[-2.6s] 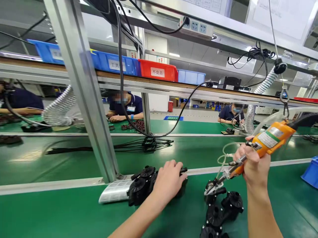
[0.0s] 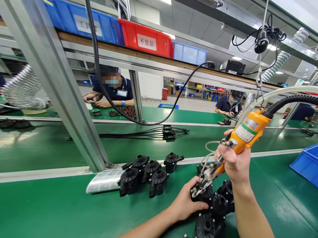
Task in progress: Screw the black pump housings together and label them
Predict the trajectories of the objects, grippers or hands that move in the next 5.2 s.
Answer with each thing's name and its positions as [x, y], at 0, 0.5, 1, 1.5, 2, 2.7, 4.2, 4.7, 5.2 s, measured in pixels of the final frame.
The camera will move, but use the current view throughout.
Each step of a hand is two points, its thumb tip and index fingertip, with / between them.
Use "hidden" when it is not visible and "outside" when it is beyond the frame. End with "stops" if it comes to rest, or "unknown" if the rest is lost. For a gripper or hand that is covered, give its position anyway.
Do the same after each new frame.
orange electric screwdriver: [243, 136] [229, 141] [233, 141] [292, 145] [270, 139] [249, 137] [248, 141] [240, 141] [213, 144]
black pump housing: [202, 193] [202, 194] [203, 195] [212, 189] [212, 189] [212, 189] hidden hidden hidden
black pump housing: [171, 163] [171, 163] [171, 163] [171, 163] [191, 190] [191, 194] [196, 199] stops
left hand: [211, 209]/[208, 183] [211, 209]/[210, 175] [211, 211]/[208, 176] [194, 189]/[199, 164] [197, 195]/[194, 186] [200, 197]/[199, 189] [203, 211]/[200, 187] [204, 211]/[202, 186] [202, 211]/[204, 186]
right hand: [219, 147]/[227, 136] [204, 154]/[216, 144] [213, 152]/[223, 141] [268, 149]/[266, 138] [243, 145]/[249, 134] [225, 147]/[234, 137] [219, 152]/[230, 139] [213, 154]/[222, 140] [184, 161]/[200, 148]

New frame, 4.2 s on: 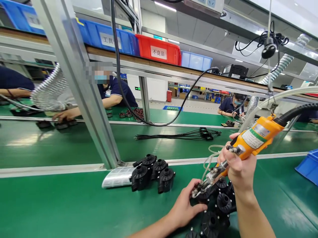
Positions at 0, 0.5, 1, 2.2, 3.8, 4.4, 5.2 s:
orange electric screwdriver: [250, 141] [242, 141] [218, 143] [243, 137] hidden [242, 139] [218, 144]
black pump housing: [201, 196] [199, 197] [199, 198] hidden [206, 173] stops
black pump housing: [166, 180] [166, 180] [166, 180] [194, 197] [200, 193] stops
left hand: [207, 208]/[204, 185] [208, 208]/[206, 185] [206, 208]/[208, 184] [197, 204]/[198, 186] [202, 207]/[202, 183] [204, 206]/[203, 186] [204, 205]/[205, 181]
right hand: [223, 151]/[233, 139] [218, 152]/[226, 140] [192, 158]/[206, 147] [221, 143]/[231, 137] unknown

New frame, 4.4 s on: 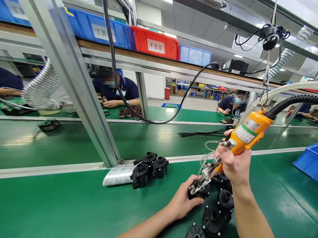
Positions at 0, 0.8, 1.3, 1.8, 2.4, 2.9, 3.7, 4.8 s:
orange electric screwdriver: [243, 136] [220, 141] [282, 143] [256, 138] [254, 138] [232, 135] [282, 141] [218, 143]
black pump housing: [200, 190] [199, 188] [193, 180] [193, 159] stops
black pump housing: [160, 167] [160, 167] [160, 167] [162, 180] [193, 192] [194, 192] [198, 194] [198, 197]
left hand: [206, 201]/[204, 181] [206, 200]/[206, 177] [193, 191]/[193, 165] [165, 174]/[163, 179] [199, 192]/[200, 184] [200, 192]/[200, 188] [201, 208]/[201, 182] [199, 207]/[204, 180]
right hand: [216, 147]/[226, 135] [194, 153]/[208, 144] [252, 144]/[257, 137] [232, 146]/[239, 136] [226, 146]/[237, 136] [208, 146]/[220, 139] [254, 148]/[258, 137] [191, 160]/[206, 144]

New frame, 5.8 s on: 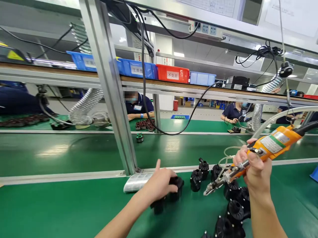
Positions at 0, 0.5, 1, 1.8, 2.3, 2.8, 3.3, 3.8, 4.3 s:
orange electric screwdriver: [268, 147] [253, 147] [236, 146] [271, 146] [245, 148] [242, 149] [225, 153] [298, 154] [271, 149]
black pump housing: [175, 186] [197, 200] [196, 200] [205, 202] [205, 203] [206, 203] [207, 201] [224, 195] [224, 195]
black pump housing: [158, 202] [159, 210] [159, 210] [159, 210] [159, 210] [159, 210] [159, 210] [159, 210] [162, 215]
left hand: [178, 189]/[177, 185] [198, 208]/[198, 193] [199, 208]/[198, 197] [209, 207]/[207, 195] [215, 208]/[211, 195] [215, 208]/[210, 194] [215, 207]/[213, 186] [214, 205]/[203, 188] [159, 237]/[174, 210]
right hand: [246, 150]/[251, 144] [228, 155]/[239, 144] [213, 156]/[224, 148] [242, 150]/[254, 144] [220, 161]/[229, 149] [219, 161]/[229, 148] [201, 169]/[212, 158] [265, 152]/[271, 147] [249, 155]/[253, 146]

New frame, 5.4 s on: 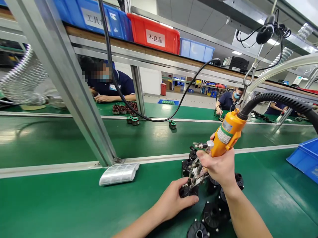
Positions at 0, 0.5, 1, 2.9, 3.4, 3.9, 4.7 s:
orange electric screwdriver: [224, 137] [259, 138] [247, 140] [276, 132] [267, 133] [253, 150] [253, 150]
curled sheet of labels: [119, 174] [119, 174] [119, 174] [119, 174] [119, 174] [116, 188] [113, 198]
black pump housing: [189, 192] [191, 192] [193, 194] hidden [185, 218] stops
left hand: [198, 198]/[196, 192] [198, 207]/[197, 180] [200, 207]/[199, 179] unknown
right hand: [197, 150]/[211, 140] [225, 145]/[239, 135] [219, 150]/[231, 136] [271, 126]/[269, 129] [259, 132]/[278, 131] unknown

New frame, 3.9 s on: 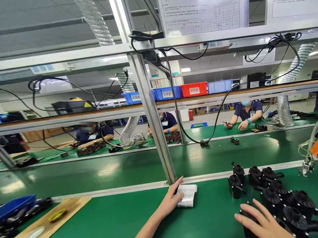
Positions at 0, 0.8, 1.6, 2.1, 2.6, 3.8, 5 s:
curled sheet of labels: [186, 196] [189, 201] [188, 201] [191, 200] [194, 203] [194, 197] [194, 197]
black pump housing: [250, 221] [250, 221] [250, 221] [250, 221] [250, 221] [238, 209] [233, 203]
left hand: [184, 192]/[183, 179] [188, 192]/[187, 200] [187, 190]/[185, 198] [185, 189]/[185, 195] [188, 194]/[190, 195] [239, 207]/[233, 186] [229, 196]/[230, 186]

